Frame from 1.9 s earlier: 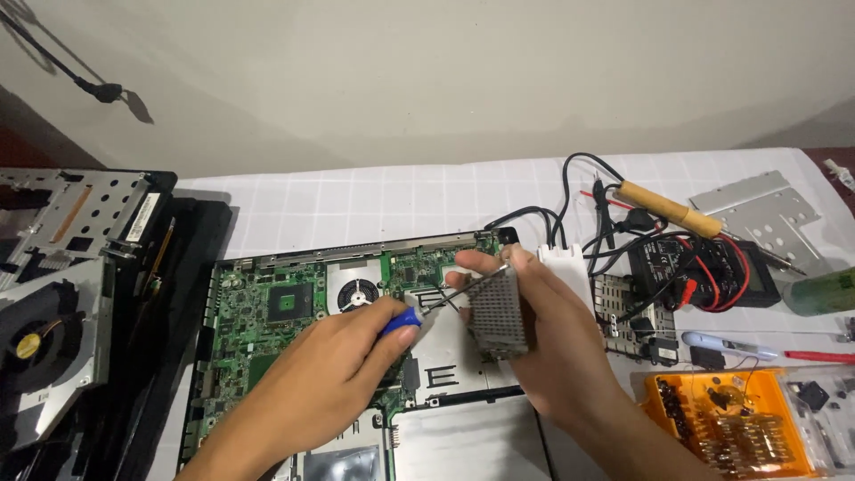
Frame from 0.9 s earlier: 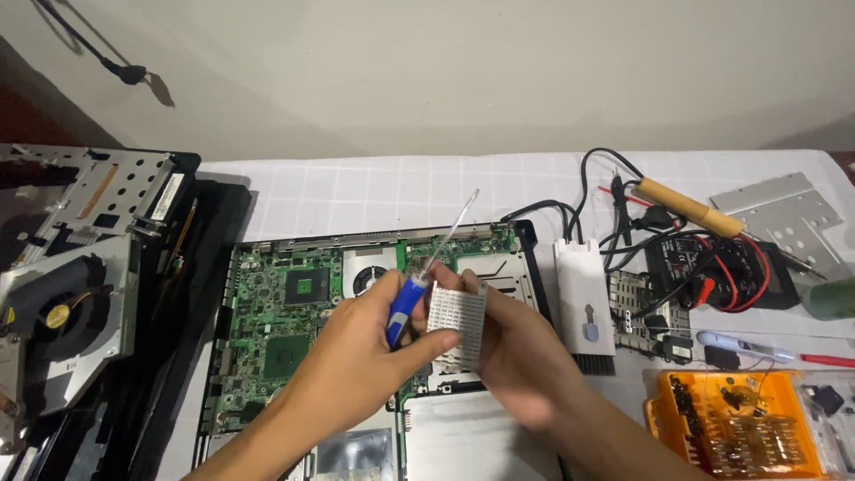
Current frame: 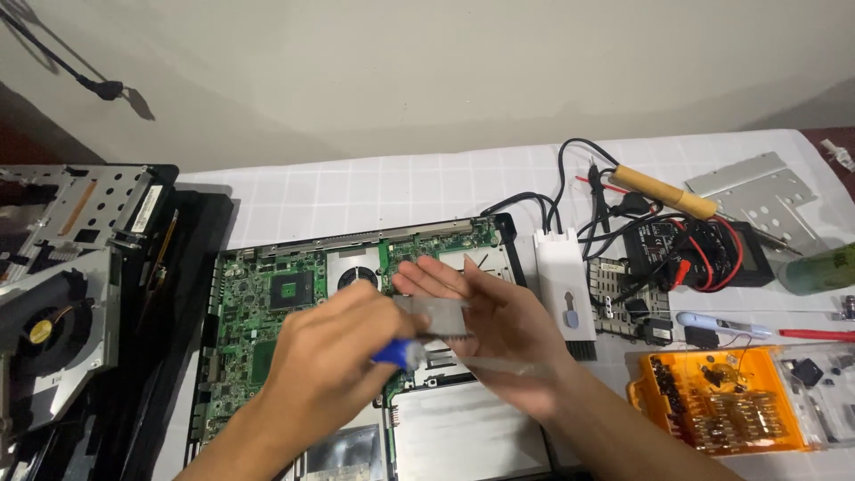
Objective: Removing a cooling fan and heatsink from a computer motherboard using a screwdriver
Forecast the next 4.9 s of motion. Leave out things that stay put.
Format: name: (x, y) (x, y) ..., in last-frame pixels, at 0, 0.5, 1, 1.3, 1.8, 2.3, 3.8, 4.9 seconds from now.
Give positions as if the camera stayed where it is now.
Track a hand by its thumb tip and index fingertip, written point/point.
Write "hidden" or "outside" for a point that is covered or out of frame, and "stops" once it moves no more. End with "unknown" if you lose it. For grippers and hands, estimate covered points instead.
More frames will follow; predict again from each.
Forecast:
blue-handled screwdriver: (406, 354) (288, 264) (252, 278) (267, 283) (266, 273) (273, 274) (285, 268) (349, 278)
small gray finned heatsink: (438, 317) (394, 273) (362, 288) (365, 284) (370, 286) (378, 287) (389, 288) (440, 334)
left hand: (400, 323)/(408, 344) (375, 285)/(317, 291) (340, 306)/(319, 300) (346, 300)/(328, 293) (352, 298)/(318, 288) (361, 291)/(334, 292) (372, 284)/(330, 284) (413, 332)/(363, 317)
right hand: (465, 261)/(415, 263) (464, 315)/(426, 268) (692, 350)/(638, 345) (718, 340)/(666, 340) (728, 337)/(669, 343) (734, 366)/(720, 370) (694, 385)/(684, 375) (422, 375)/(448, 366)

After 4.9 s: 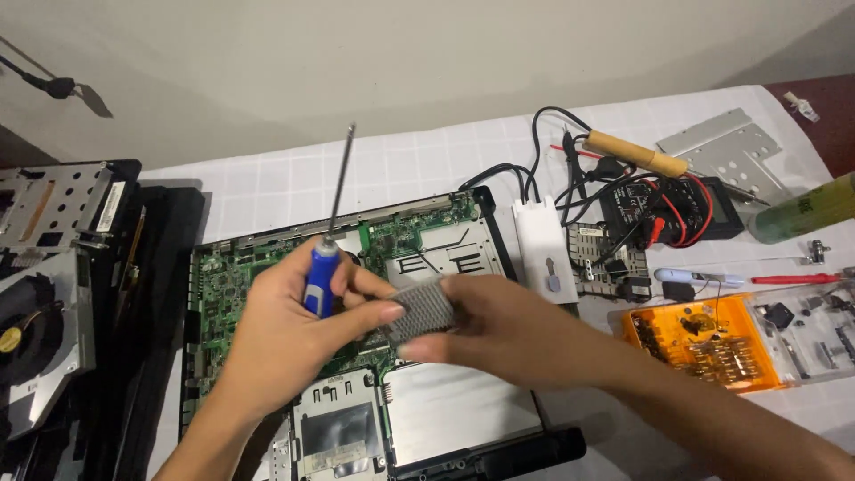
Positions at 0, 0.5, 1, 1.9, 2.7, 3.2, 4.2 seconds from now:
blue-handled screwdriver: (325, 261) (362, 286) (395, 303) (368, 311) (363, 318) (346, 334) hidden
small gray finned heatsink: (422, 310) (497, 212) (513, 227) (478, 258) (470, 272) (455, 278) (441, 271)
left hand: (394, 310)/(342, 299) (382, 296)/(396, 307) (392, 324)/(433, 253) (396, 307)/(422, 253) (404, 311)/(426, 277) (393, 314)/(424, 260) (409, 325)/(435, 240)
right hand: (406, 352)/(433, 341) (487, 221)/(466, 204) (494, 243)/(499, 219) (480, 284)/(447, 232) (468, 267)/(428, 224) (473, 303)/(451, 257) (468, 265)/(458, 269)

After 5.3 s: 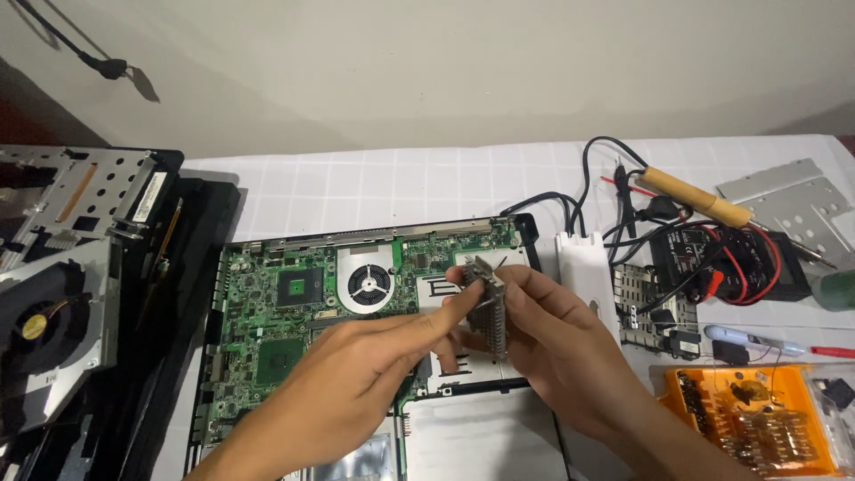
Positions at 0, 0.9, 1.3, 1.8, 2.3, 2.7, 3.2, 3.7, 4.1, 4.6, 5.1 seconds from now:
blue-handled screwdriver: hidden (428, 347) (397, 371) (437, 323) (437, 328) (436, 333) (441, 333) (451, 332) (451, 333) (451, 331) (429, 316)
small gray finned heatsink: (488, 307) (489, 312) (491, 314) (489, 310) (484, 313) (482, 314) (476, 317) (483, 317) (480, 318) (478, 335) (472, 328)
left hand: (417, 346)/(477, 282) (436, 357)/(423, 382) (448, 387)/(426, 364) (422, 328)/(432, 328) (428, 338)/(425, 346) (432, 343)/(420, 350) (434, 349)/(423, 353) (429, 339)/(424, 369) (438, 341)/(426, 367) (443, 339)/(435, 367) (431, 325)/(442, 308)
right hand: (510, 288)/(484, 292) (506, 308)/(502, 319) (506, 300)/(490, 306) (502, 302)/(499, 314) (495, 301)/(499, 319) (498, 301)/(499, 321) (490, 307)/(495, 330) (496, 309)/(488, 328) (493, 311)/(484, 329) (492, 305)/(475, 317) (477, 304)/(433, 310)

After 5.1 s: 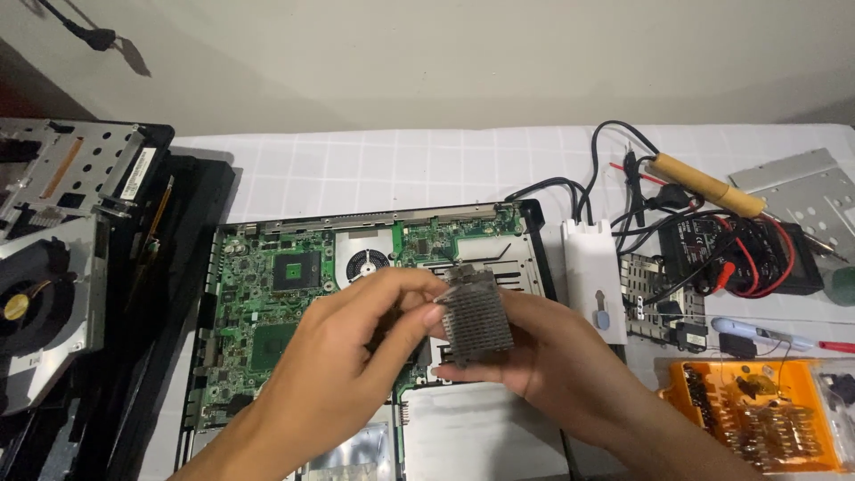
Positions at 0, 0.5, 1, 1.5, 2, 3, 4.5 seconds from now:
blue-handled screwdriver: (430, 303) (387, 314) (365, 371) hidden hidden hidden hidden
small gray finned heatsink: (474, 317) (452, 334) (467, 349) (462, 304) (371, 319) (418, 311) (426, 296)
left hand: (432, 313)/(444, 295) (443, 332)/(433, 290) (465, 375)/(458, 339) (439, 328)/(432, 330) (340, 344)/(350, 302) (427, 314)/(407, 300) (396, 282)/(396, 242)
right hand: (480, 292)/(434, 298) (463, 316)/(418, 317) (483, 285)/(427, 314) (495, 291)/(486, 311) (791, 352)/(686, 350) (734, 365)/(689, 332) (440, 347)/(445, 274)

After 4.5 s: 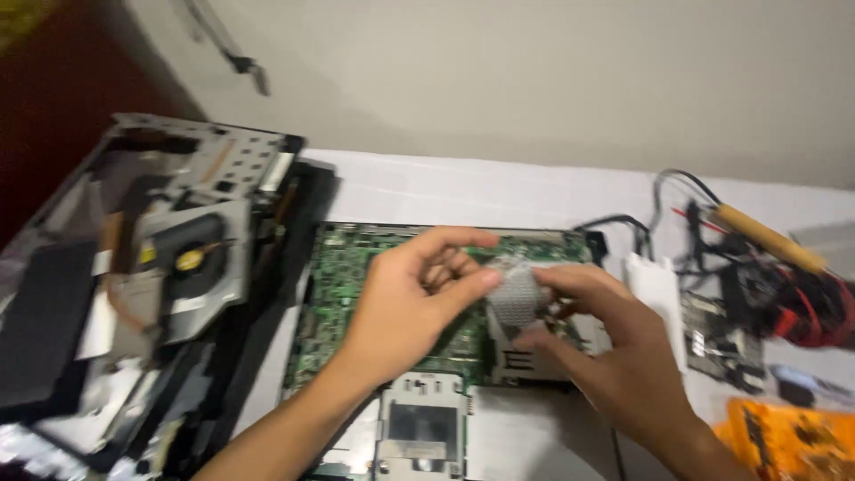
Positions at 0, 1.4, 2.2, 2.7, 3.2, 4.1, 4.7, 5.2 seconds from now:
blue-handled screwdriver: hidden (441, 308) (408, 235) (505, 182) (516, 216) (477, 241) (450, 261) (442, 272)
small gray finned heatsink: (514, 294) (216, 180) stops
left hand: (494, 278)/(495, 246) (440, 246)/(455, 220) (361, 181)/(401, 162) (421, 223)/(433, 207) (395, 280)/(391, 257) (363, 314)/(369, 285) (367, 348)/(355, 290) (429, 319)/(440, 272)
right hand: (519, 342)/(530, 279) (222, 189)/(222, 161) (439, 271)/(428, 238) (526, 146)/(523, 143) (500, 201)/(501, 211) (463, 254)/(471, 259) (440, 269)/(418, 244) (437, 269)/(413, 240)

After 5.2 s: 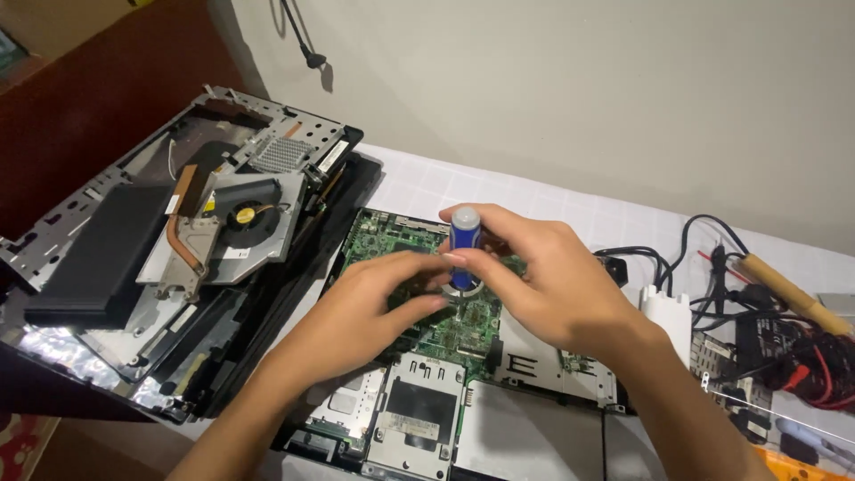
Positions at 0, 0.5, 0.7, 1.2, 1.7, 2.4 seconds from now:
blue-handled screwdriver: (464, 257) (449, 266) (438, 269) (315, 266) (288, 273) (279, 274)
left hand: (444, 301)/(461, 262) (361, 342)/(380, 334) (358, 342)/(373, 334) (345, 293)/(362, 267) (321, 287)/(334, 300) (316, 275)/(336, 295)
right hand: (460, 251)/(441, 225) (444, 265)/(422, 232) (434, 274)/(416, 237) (379, 297)/(365, 251) (380, 342)/(376, 337) (377, 339)/(367, 320)

